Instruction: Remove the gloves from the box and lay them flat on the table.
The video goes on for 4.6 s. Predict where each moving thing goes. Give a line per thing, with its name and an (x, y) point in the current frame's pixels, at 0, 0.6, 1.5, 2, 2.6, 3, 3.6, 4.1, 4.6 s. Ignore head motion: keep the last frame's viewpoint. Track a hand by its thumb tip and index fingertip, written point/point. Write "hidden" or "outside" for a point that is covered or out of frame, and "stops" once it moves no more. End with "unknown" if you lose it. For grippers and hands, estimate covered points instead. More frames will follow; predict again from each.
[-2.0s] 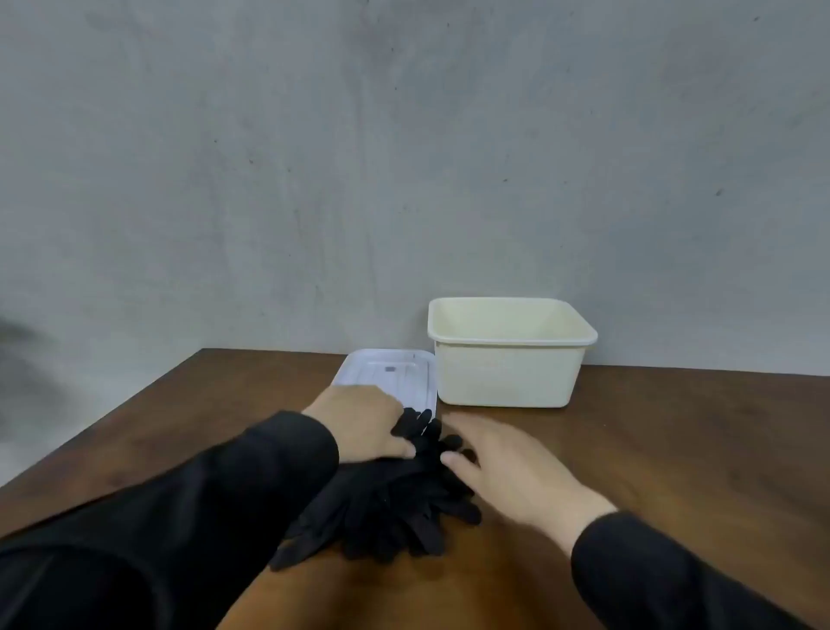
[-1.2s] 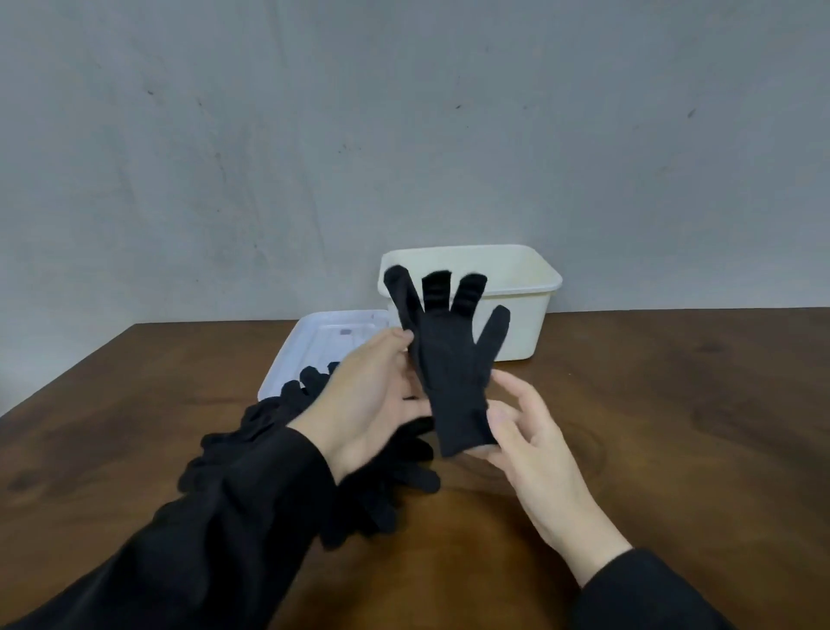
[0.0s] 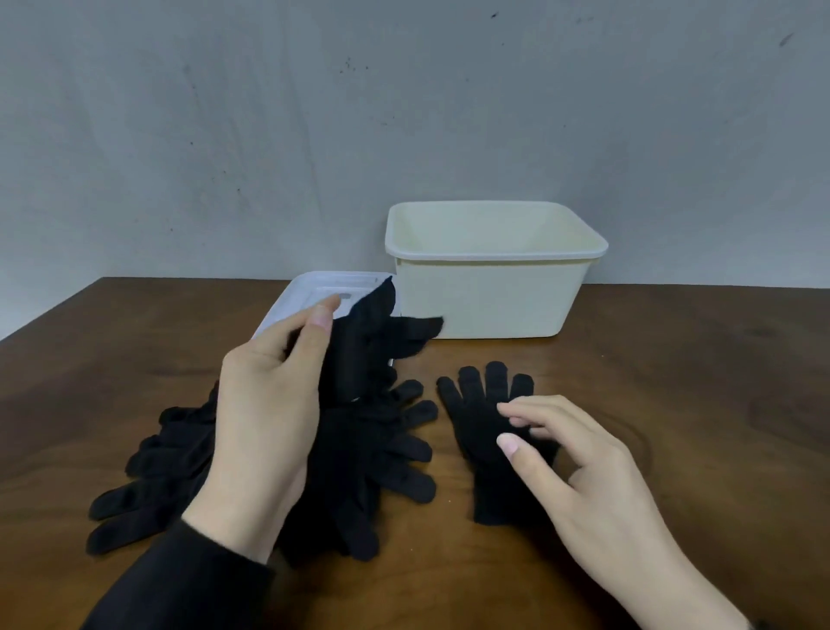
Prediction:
black knit glove: (363, 351) (581, 393) (720, 322) (677, 452) (661, 470) stops
black knit glove: (270, 438) (270, 438) (270, 438) (270, 438) (270, 438) (206, 421) (301, 345) (438, 409) (485, 418)
left hand: (327, 309)/(345, 292) (520, 390)/(536, 354) (530, 493)/(529, 435) (523, 477)/(534, 431) (524, 459)/(531, 414) (348, 378)/(340, 374) (280, 328)/(299, 342) (395, 345)/(429, 357) (430, 382)/(462, 391)
right hand: (509, 447)/(491, 411) (493, 452)/(548, 343) (706, 323)/(679, 307) (638, 490)/(604, 460) (623, 465)/(601, 428) (493, 490)/(472, 475) (498, 489)/(477, 478) (544, 443)/(521, 405) (504, 343)/(504, 355)

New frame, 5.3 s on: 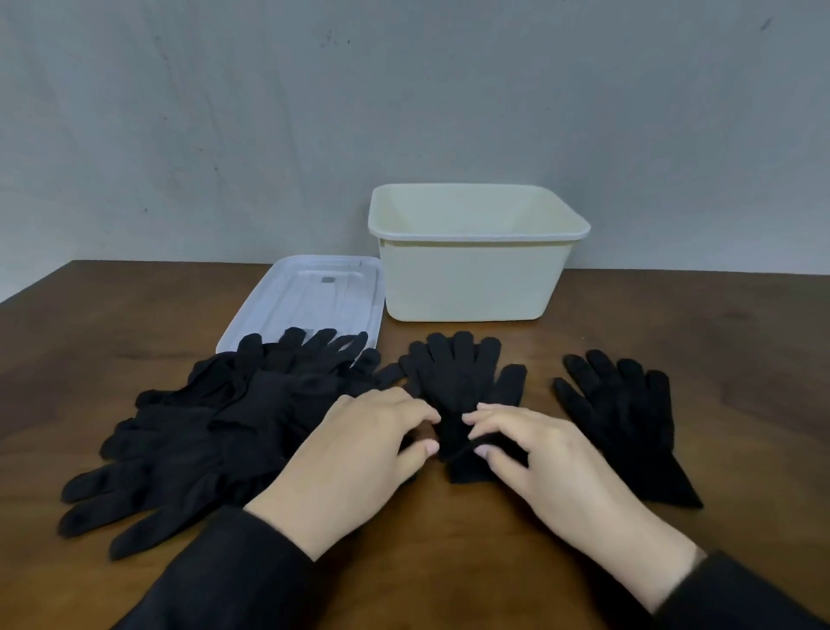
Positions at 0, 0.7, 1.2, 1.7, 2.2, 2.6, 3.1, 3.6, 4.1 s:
black knit glove: (285, 422) (285, 422) (285, 422) (330, 432) (333, 393) (370, 391) (550, 371) (670, 321) (640, 408)
left hand: (443, 432)/(449, 402) (443, 440)/(451, 383) (330, 377)/(322, 371) (309, 372)/(300, 361) (300, 326)/(294, 337) (364, 323)/(363, 331) (457, 383)/(482, 401) (493, 447)/(496, 432) (493, 447)/(496, 429)
right hand: (477, 451)/(462, 440) (477, 463)/(476, 453) (479, 451)/(464, 433) (478, 450)/(465, 434) (478, 449)/(465, 433) (428, 469)/(436, 362) (594, 327)/(579, 326) (710, 342)/(676, 314) (665, 443)/(640, 410)

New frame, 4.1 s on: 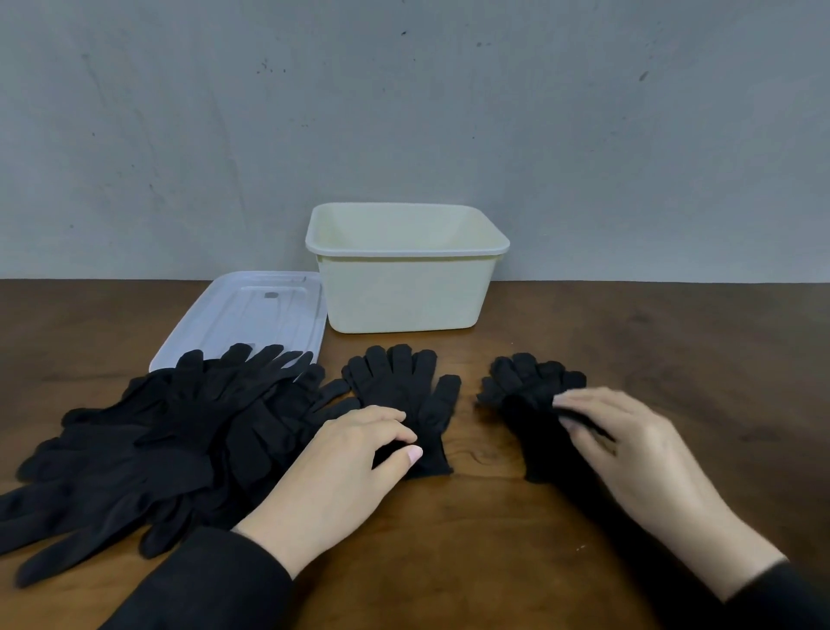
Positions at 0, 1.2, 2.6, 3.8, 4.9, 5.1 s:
black knit glove: (545, 400) (536, 399) (515, 408) stops
black knit glove: (214, 392) (214, 392) (219, 383) (394, 252) (399, 408) (399, 408)
left hand: (419, 443)/(425, 428) (420, 452)/(426, 424) (206, 355)/(210, 378) (326, 401)/(335, 414) (237, 369)/(228, 362) (243, 399)/(222, 386)
right hand: (567, 430)/(547, 402) (538, 448)/(524, 446) (379, 428)/(366, 426) (424, 226)/(405, 223) (407, 455)/(390, 440) (409, 455)/(391, 441)

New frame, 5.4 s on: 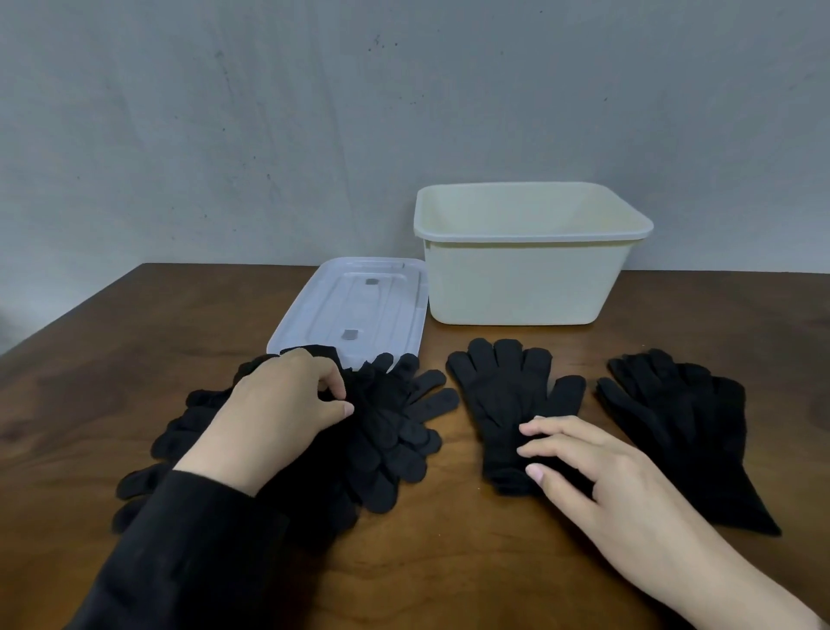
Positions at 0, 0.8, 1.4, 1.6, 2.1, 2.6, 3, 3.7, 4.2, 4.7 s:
black knit glove: (348, 429) (432, 381) (508, 391) (634, 318) (713, 333) (694, 435) (679, 415) (685, 431) stops
black knit glove: hidden hidden hidden hidden hidden hidden hidden (351, 445) (363, 393) (462, 419)
left hand: (356, 399)/(345, 396) (395, 376)/(404, 372) (437, 390)/(443, 390) (434, 368)/(462, 366) (493, 432)/(517, 419) (495, 444)/(520, 428) (511, 467)/(532, 445) (357, 399)/(339, 377) (348, 329)/(342, 348) (456, 349)/(467, 336)
right hand: (532, 470)/(508, 450) (511, 397)/(524, 320) (614, 330)/(594, 341) (709, 256)/(680, 263) (791, 343)/(772, 332) (724, 482)/(712, 472) (683, 473)/(665, 453) (497, 466)/(483, 465) (498, 460)/(484, 463) (429, 511)/(470, 359)

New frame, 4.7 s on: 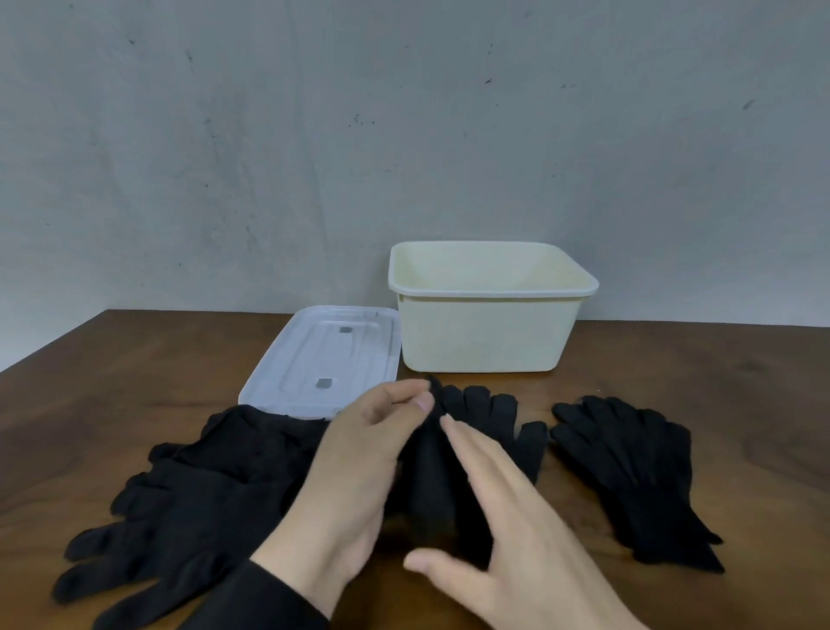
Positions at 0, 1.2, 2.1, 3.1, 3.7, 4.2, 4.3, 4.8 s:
black knit glove: (434, 468) (553, 385) (495, 382) (479, 447) stops
black knit glove: hidden hidden hidden hidden (338, 481) (380, 417) (424, 421) (495, 459)
left hand: (428, 400)/(438, 387) (481, 472)/(495, 462) (419, 419)/(437, 412) (462, 475)/(471, 450) (334, 448)/(324, 464) (356, 386)/(356, 396) (394, 419)/(397, 422) (417, 428)/(417, 394)
right hand: (404, 562)/(441, 410) (592, 311)/(576, 287) (513, 311)/(533, 325) (492, 506)/(470, 488) (493, 524)/(467, 485) (500, 512)/(478, 454) (508, 485)/(504, 402) (524, 384)/(507, 394)

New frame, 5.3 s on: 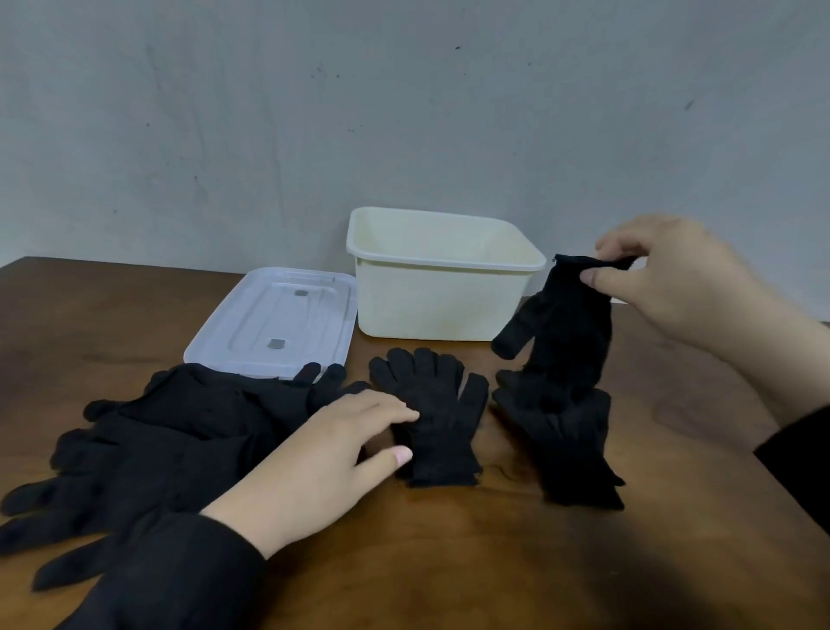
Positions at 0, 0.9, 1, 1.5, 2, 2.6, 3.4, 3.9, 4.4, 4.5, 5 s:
black knit glove: (568, 327) (561, 416) (553, 419) (553, 419) (553, 419) (553, 419) (553, 419) (553, 419) hidden hidden hidden
black knit glove: (201, 403) (201, 403) (201, 403) (201, 403) (164, 394) (317, 345) (407, 352) (565, 285) (528, 403) stops
left hand: (412, 446)/(427, 406) (425, 479)/(446, 444) (423, 480)/(442, 443) (290, 395)/(276, 387) (286, 401)/(283, 411) (256, 307)/(272, 300) (352, 345)/(362, 344) (378, 374)/(387, 377) (258, 340)/(273, 338) (297, 371)/(298, 377) (327, 398)/(314, 404)
right hand: (582, 275)/(590, 277) (575, 487)/(560, 465) (567, 472)/(548, 450) (429, 452)/(415, 449) (423, 451)/(409, 450) (430, 437)/(414, 432) (468, 270)/(467, 278) (610, 276)/(601, 273) (530, 447)/(505, 439) (469, 437)/(449, 436) (425, 445)/(411, 453)

